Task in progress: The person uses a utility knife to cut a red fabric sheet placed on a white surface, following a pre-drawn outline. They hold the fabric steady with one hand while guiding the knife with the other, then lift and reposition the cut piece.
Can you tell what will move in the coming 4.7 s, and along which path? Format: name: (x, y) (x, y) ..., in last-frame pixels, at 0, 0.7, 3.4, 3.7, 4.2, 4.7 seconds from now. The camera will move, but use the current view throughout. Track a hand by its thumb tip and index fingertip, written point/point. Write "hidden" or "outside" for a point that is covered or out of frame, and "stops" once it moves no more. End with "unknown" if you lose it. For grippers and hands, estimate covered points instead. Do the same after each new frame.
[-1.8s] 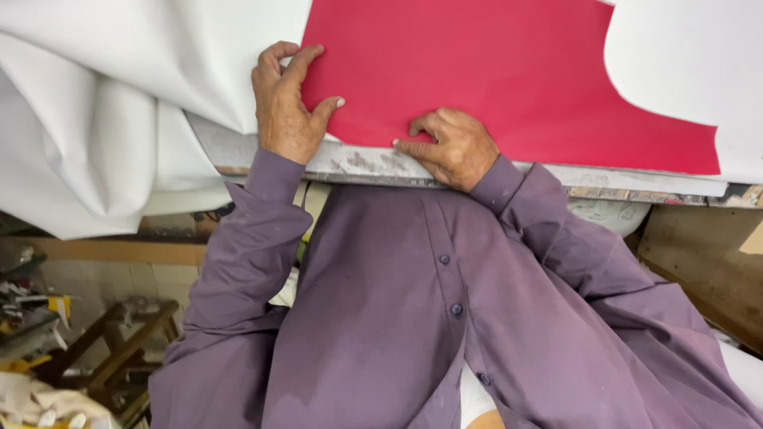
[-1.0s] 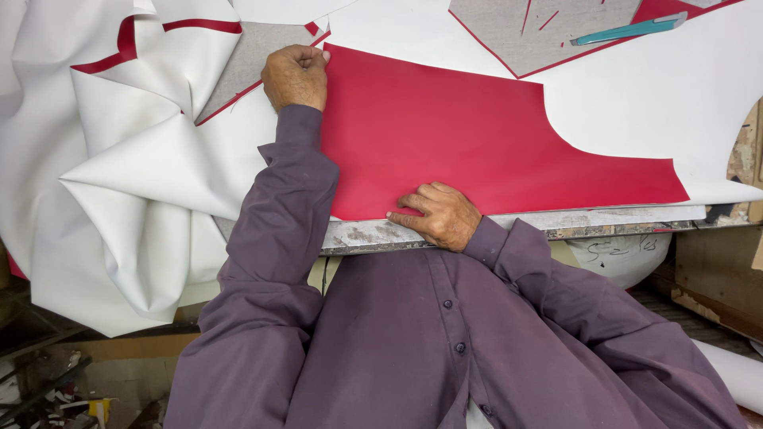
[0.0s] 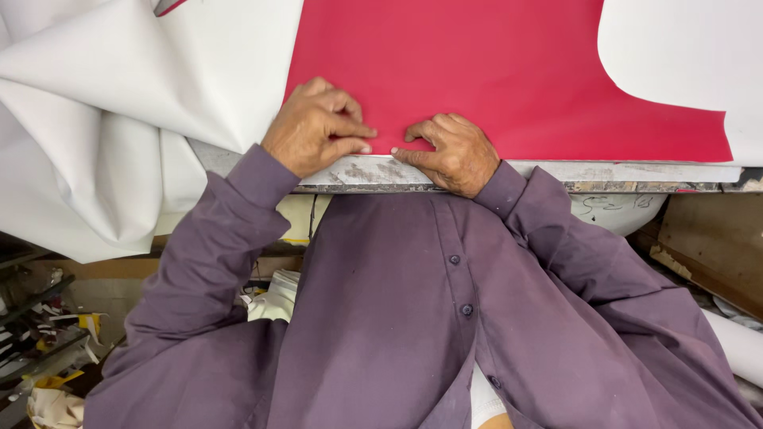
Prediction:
red fabric pattern piece: (459, 69) (438, 62) (426, 61) stops
teal utility knife: hidden hidden hidden (724, 162) outside (712, 162)
left hand: (365, 143)/(369, 127) (353, 167)/(355, 155) (543, 137)/(565, 50) (549, 145)/(583, 79) (653, 160)/(672, 135) (642, 169)/(676, 137)
right hand: (410, 158)/(393, 153) (478, 170)/(481, 170) unknown

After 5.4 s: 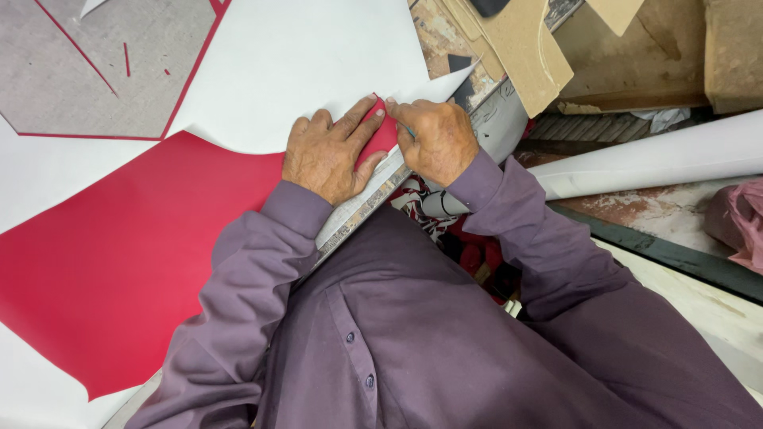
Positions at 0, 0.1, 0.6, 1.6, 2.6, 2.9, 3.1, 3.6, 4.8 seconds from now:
teal utility knife: (405, 126) (418, 143) (438, 167) (403, 161) (231, 153) (219, 155) (222, 154) hidden (328, 146)
left hand: (382, 155)/(376, 110) (381, 155)/(375, 114) (381, 156)/(377, 113) (373, 150)/(365, 113) (269, 208)/(197, 139) (270, 210)/(203, 140) (273, 212)/(207, 142) (274, 214)/(203, 141) (276, 212)/(196, 143)
right hand: (399, 126)/(388, 106) (411, 138)/(400, 122) (440, 162)/(425, 142) (401, 162)/(387, 143) (237, 158)/(213, 132) (222, 148)/(203, 128) (225, 145)/(208, 128) (255, 162)/(231, 143) (318, 151)/(288, 146)

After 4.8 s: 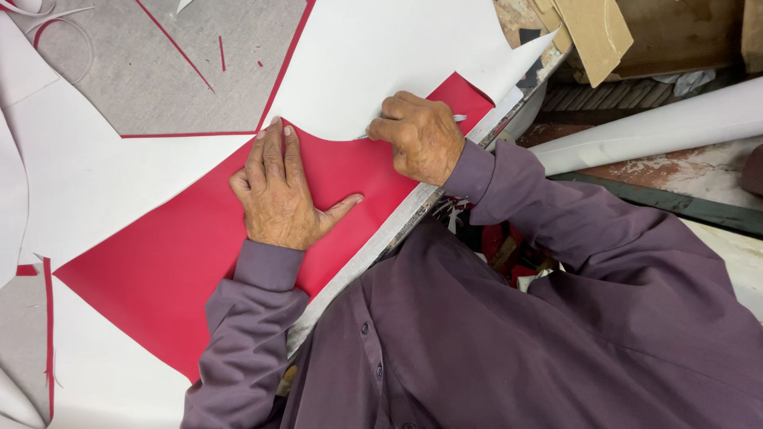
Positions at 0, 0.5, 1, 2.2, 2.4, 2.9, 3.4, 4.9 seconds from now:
teal utility knife: (411, 127) (435, 111) (467, 93) outside hidden hidden hidden (426, 145)
right hand: (400, 133)/(373, 130) (424, 126)/(397, 119) (449, 96)/(423, 96) outside (451, 81)/(428, 84) (440, 96)/(424, 97) (443, 91)/(421, 96) (416, 163)/(398, 134)

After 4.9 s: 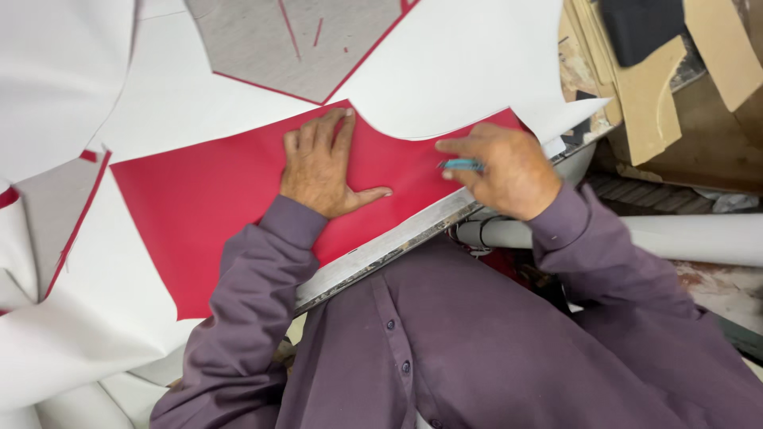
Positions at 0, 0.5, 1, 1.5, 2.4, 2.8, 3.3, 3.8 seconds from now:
teal utility knife: (463, 164) (435, 175) (360, 147) (164, 148) (230, 136) (287, 125) (305, 110) (340, 101)
large white fabric sheet: (101, 286) (101, 286) (101, 286) (101, 286) (101, 286) (101, 286) (101, 286) (55, 299)
left hand: (390, 195)/(346, 113) (251, 195)/(214, 159) (212, 204)/(158, 169) (215, 206)/(136, 169) (210, 207)/(137, 174) (210, 207)/(136, 176) (200, 206)/(136, 179) (250, 124)/(257, 81)
right hand: (449, 177)/(441, 147) (420, 173)/(428, 166) (358, 154)/(350, 137) (142, 149)/(127, 146) (221, 148)/(204, 140) (279, 136)/(254, 128) (300, 112)/(279, 112) (348, 108)/(332, 95)

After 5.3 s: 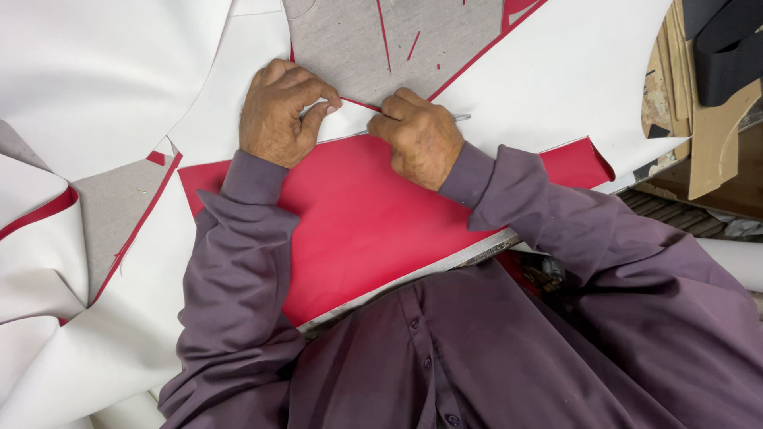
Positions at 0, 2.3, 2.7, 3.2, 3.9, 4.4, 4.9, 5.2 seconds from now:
teal utility knife: (411, 125) (252, 270) (211, 223) (187, 189) (183, 207) (198, 249) (210, 256) (216, 275)
large white fabric sheet: (143, 286) (177, 278) stops
left hand: (335, 103)/(333, 104) outside (167, 179)/(186, 174) (208, 155)/(230, 162) (217, 150)/(236, 156) (233, 160)/(234, 157) (214, 191)/(215, 182) (216, 196)/(223, 187)
right hand: (400, 137)/(374, 126) (253, 285)/(255, 268) (203, 226)/(209, 207) (186, 200)/(185, 173) (180, 214)/(183, 192) (196, 257)/(200, 238) (208, 264)/(210, 243) (214, 282)/(217, 269)

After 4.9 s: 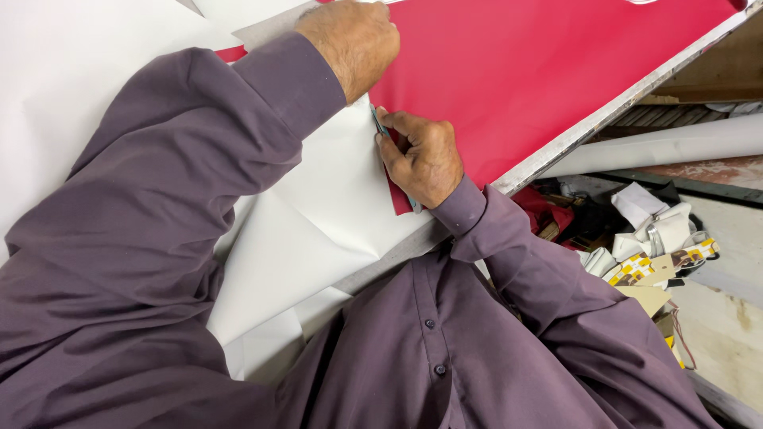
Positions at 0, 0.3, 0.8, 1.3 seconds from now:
teal utility knife: (383, 131) (387, 156) (396, 194) (406, 233)
left hand: (354, 71)/(357, 58) (356, 77)/(365, 63) (376, 95)/(398, 80) (377, 103)/(412, 86)
right hand: (384, 139)/(381, 116) (387, 163)/(385, 149) (394, 197)/(393, 182) (400, 233)/(398, 215)

